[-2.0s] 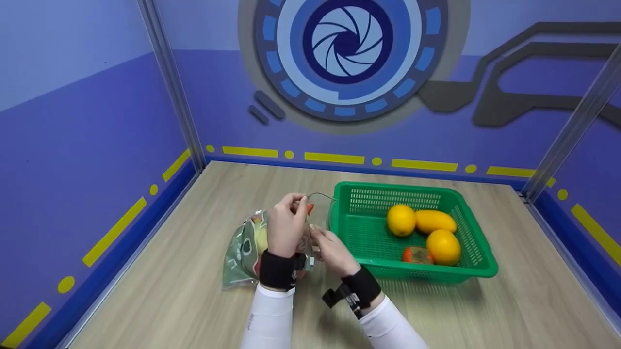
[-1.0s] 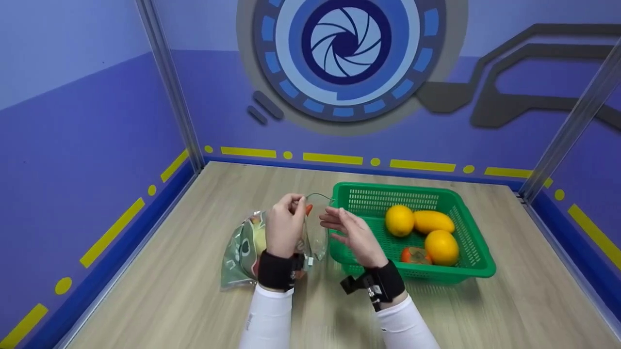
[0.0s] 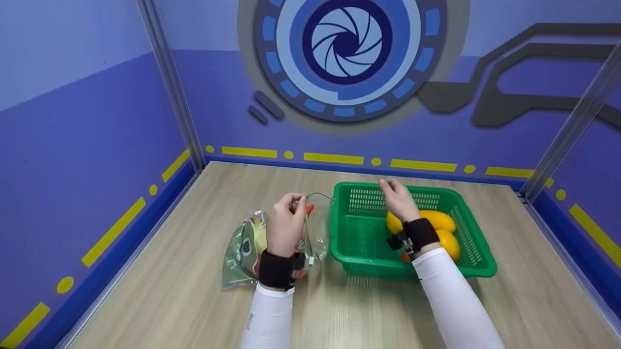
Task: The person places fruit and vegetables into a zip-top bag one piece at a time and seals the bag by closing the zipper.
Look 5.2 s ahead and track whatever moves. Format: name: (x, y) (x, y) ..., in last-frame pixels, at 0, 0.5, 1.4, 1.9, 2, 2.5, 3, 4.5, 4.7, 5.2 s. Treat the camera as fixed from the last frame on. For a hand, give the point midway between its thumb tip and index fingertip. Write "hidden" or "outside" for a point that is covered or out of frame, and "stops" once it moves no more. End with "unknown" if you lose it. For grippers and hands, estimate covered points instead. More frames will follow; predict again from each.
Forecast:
small yellow-orange citrus fruit: (395, 222) (395, 222) (389, 226) (387, 221) (386, 219) (376, 204) (362, 208) (316, 221) (314, 224) hidden
right hand: (384, 184) (388, 208) (381, 225) (379, 217) (379, 215) (370, 200) (359, 201) (320, 220) (319, 225) (303, 230)

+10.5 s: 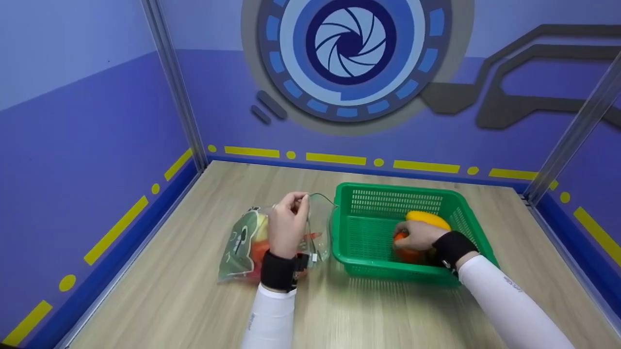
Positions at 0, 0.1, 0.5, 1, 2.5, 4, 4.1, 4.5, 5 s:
red-orange persimmon: (407, 245) (405, 241) (401, 223) (389, 211) (319, 229) hidden hidden hidden hidden
right hand: (396, 246) (395, 239) (392, 217) (382, 203) (321, 222) unknown

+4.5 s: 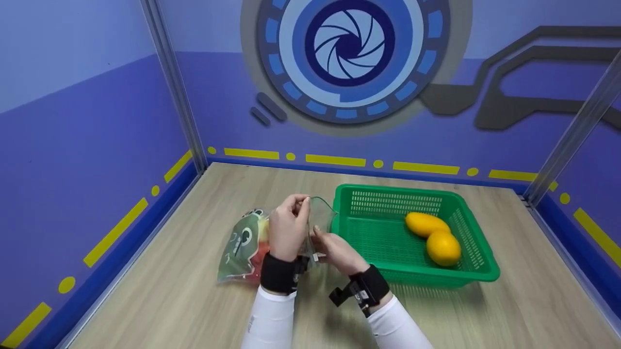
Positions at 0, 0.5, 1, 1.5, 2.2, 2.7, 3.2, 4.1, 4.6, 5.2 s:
oblong yellow mango: (427, 225) (427, 225) (427, 225) (427, 225) (427, 225) (414, 223) (402, 226) (377, 205) (358, 207) (346, 220)
right hand: (309, 235) (319, 230) (344, 215) (378, 197) (411, 210) (414, 231) (400, 227) (375, 202) (357, 201) (349, 212)

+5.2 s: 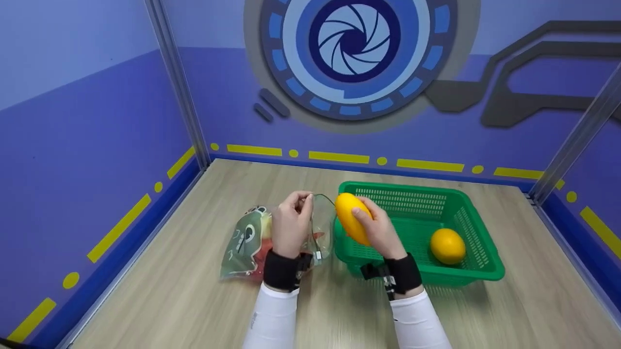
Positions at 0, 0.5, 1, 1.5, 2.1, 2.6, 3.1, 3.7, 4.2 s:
oblong yellow mango: (354, 219) (329, 234) (319, 230) (276, 234) (270, 241) stops
right hand: (353, 209) (321, 225) (317, 228) (309, 242) (316, 252) (317, 243) (330, 231) (372, 211) (400, 203)

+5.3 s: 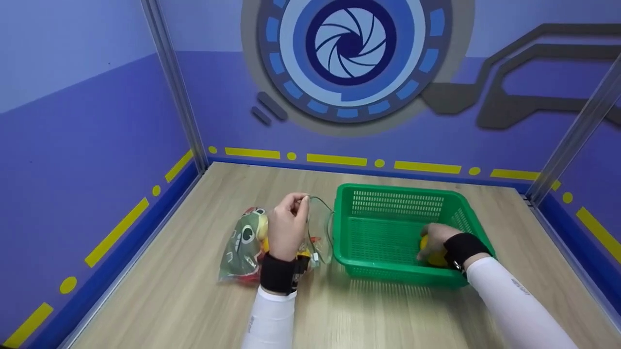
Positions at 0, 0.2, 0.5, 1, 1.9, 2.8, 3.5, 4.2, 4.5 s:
large round orange: (437, 249) (431, 250) (426, 248) (420, 239) (372, 220) (327, 231) (319, 234) stops
right hand: (422, 249) (418, 252) (414, 248) (405, 239) (364, 212) (327, 218) (316, 232) (328, 238) (330, 239)

